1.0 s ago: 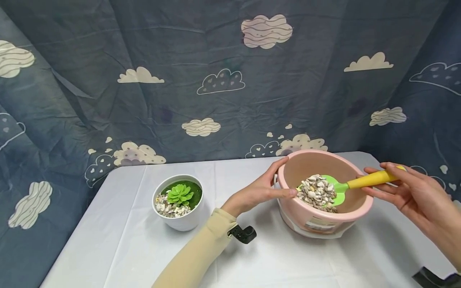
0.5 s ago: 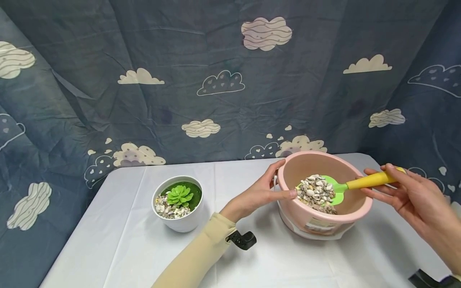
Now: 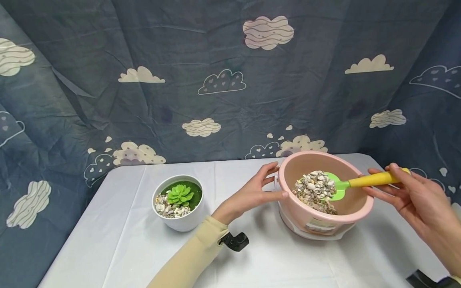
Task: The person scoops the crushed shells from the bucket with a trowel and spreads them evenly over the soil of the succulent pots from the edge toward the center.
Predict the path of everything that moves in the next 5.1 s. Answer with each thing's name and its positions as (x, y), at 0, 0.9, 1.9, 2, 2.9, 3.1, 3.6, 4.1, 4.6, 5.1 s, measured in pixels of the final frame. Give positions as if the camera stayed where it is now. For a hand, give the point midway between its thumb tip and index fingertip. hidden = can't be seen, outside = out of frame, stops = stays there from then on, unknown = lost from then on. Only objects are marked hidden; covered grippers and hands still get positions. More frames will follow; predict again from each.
green trowel with yellow handle: (350, 183) (352, 172) (314, 166) (311, 166) (279, 169) (270, 170) (249, 174) (233, 179) (216, 178) (207, 179)
scoop of crushed shells: (316, 185) (315, 172) (281, 166) (279, 167) (248, 172) (239, 175) (219, 182) (203, 187) (189, 186) (180, 187)
left hand: (289, 176) (271, 173) (227, 174) (222, 174) (182, 182) (180, 188) (178, 194) stops
right hand: (391, 165) (399, 156) (357, 149) (354, 149) (317, 149) (307, 150) (284, 155) (266, 158) (247, 156) (235, 158)

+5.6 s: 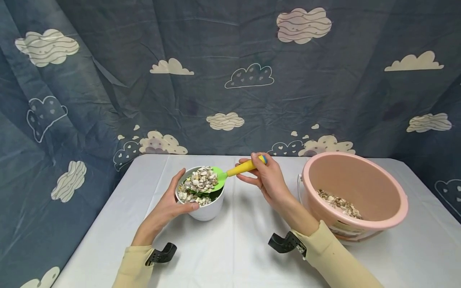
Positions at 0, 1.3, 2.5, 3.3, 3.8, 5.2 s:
green trowel with yellow handle: (227, 174) (223, 171) (224, 171) (228, 172) (235, 163) (237, 163)
scoop of crushed shells: (201, 180) (200, 177) (200, 175) (207, 173) (215, 163) (214, 165)

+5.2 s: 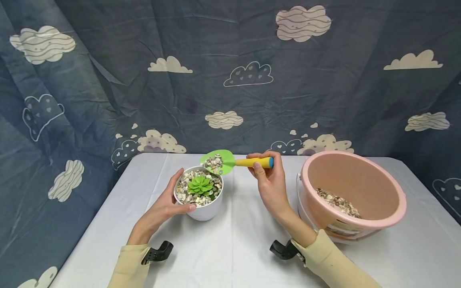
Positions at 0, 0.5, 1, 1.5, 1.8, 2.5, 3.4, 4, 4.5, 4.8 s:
green trowel with yellow handle: (236, 162) (233, 161) (229, 159) (232, 161) (233, 163) (241, 169) (243, 174) (243, 178) (246, 179) (250, 180)
scoop of crushed shells: (213, 164) (210, 163) (208, 163) (209, 163) (212, 164) (218, 170) (217, 175) hidden hidden hidden
right hand: (263, 159) (260, 159) (256, 158) (259, 158) (260, 161) (267, 169) (270, 176) (268, 184) (272, 185) (280, 181)

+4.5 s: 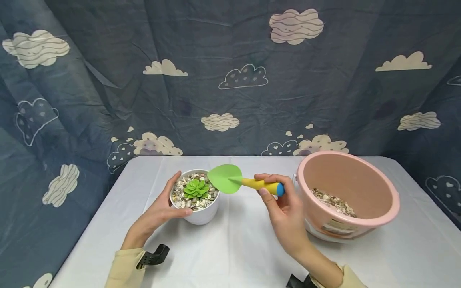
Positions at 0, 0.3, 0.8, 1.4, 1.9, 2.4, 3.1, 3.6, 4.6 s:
green trowel with yellow handle: (242, 181) (246, 181) (270, 172) (337, 154) (371, 156) (361, 168) (344, 197) (340, 195) (334, 194)
right hand: (267, 186) (275, 182) (308, 174) (391, 155) (428, 145) (402, 141) (352, 164) (348, 162) (343, 158)

